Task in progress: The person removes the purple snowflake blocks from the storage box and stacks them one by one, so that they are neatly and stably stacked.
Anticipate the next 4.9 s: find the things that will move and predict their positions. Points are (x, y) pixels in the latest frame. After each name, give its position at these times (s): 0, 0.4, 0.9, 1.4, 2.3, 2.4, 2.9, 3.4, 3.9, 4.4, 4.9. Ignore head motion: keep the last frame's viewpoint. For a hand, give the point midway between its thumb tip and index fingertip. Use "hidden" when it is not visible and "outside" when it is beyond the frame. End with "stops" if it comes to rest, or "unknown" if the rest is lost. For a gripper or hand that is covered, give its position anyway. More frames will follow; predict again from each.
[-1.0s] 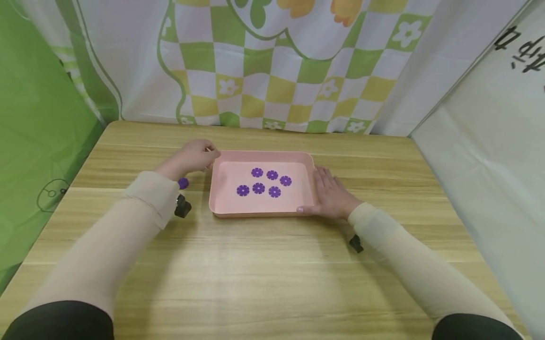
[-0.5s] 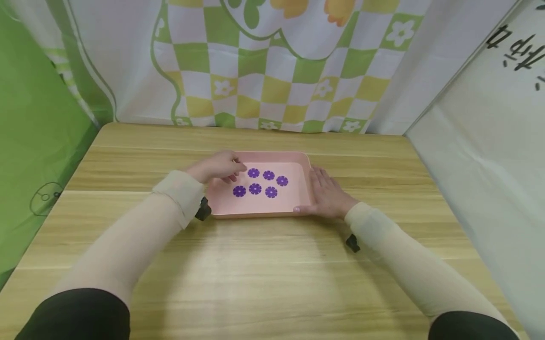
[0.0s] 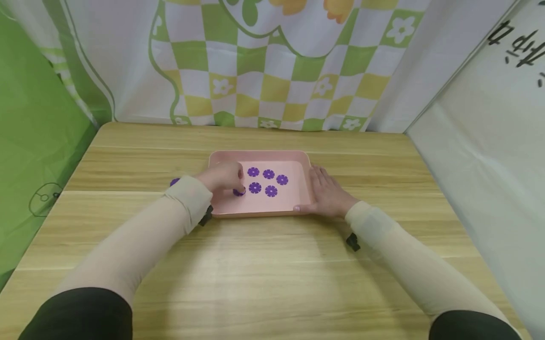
purple snowflake block: (238, 192) (241, 191) (235, 179) (213, 167) (181, 163) (179, 165) (176, 174) (176, 179) stops
left hand: (247, 186) (244, 189) (237, 180) (216, 163) (183, 158) (181, 161) (178, 171) (179, 175) stops

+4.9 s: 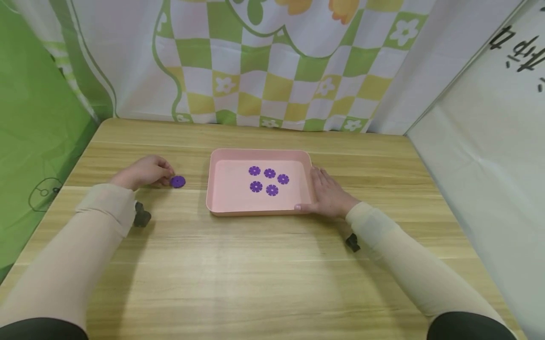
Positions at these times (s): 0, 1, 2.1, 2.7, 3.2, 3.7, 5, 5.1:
left hand: (178, 174) (177, 175) (192, 181) (191, 184) (190, 183) (190, 183) (188, 158) (193, 155)

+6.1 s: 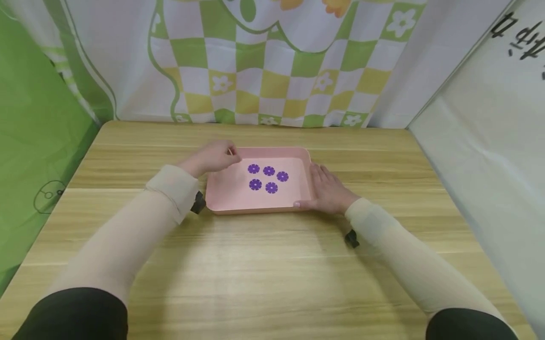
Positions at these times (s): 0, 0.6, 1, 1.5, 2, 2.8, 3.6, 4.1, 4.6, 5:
purple snowflake block: (255, 184) (255, 184) (257, 185) (254, 189) (246, 184) (226, 171) (221, 172) (207, 167) (187, 167) (178, 167)
left hand: (243, 158) (265, 176) (262, 187) (258, 185) (249, 181) (229, 165) (223, 167) (210, 163) (188, 164) (179, 164)

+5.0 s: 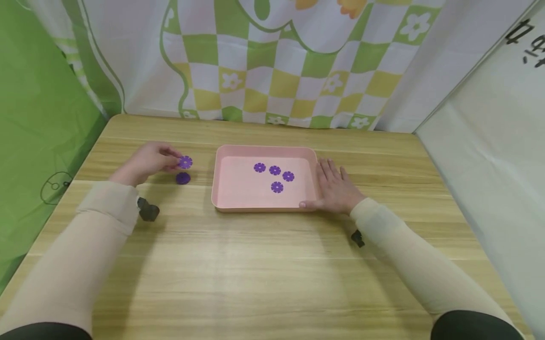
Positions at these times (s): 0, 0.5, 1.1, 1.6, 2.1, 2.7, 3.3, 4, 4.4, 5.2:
purple snowflake block: (185, 162) (179, 170) (180, 175) stops
left hand: (186, 160) (179, 168) (180, 172) (180, 173) (181, 174) (182, 173) (182, 174) (180, 163) (204, 147) (255, 148)

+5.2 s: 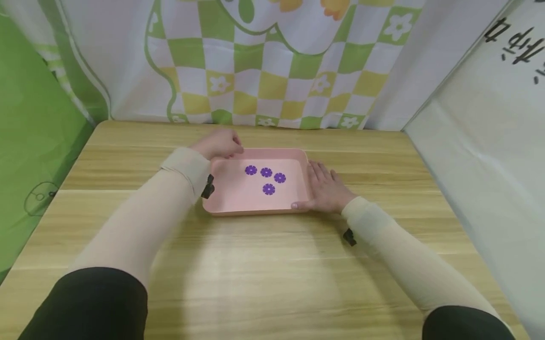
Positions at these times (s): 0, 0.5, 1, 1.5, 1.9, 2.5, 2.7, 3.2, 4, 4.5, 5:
purple snowflake block: (250, 170) (250, 170) (254, 170) (250, 172) (244, 168) (219, 154) (213, 153) (195, 156) (174, 167) (171, 178) (171, 182)
left hand: (246, 151) (255, 155) (255, 171) (253, 168) (248, 166) (223, 150) (216, 149) (197, 153) (176, 164) (174, 173) (173, 177)

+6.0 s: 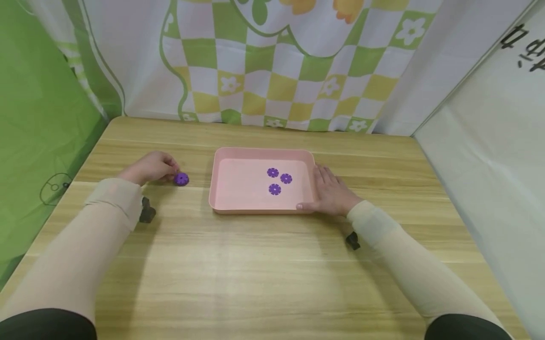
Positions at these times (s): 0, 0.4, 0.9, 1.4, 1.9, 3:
left hand: (182, 172) (189, 173) (191, 178) (192, 180) (191, 182) (185, 160)

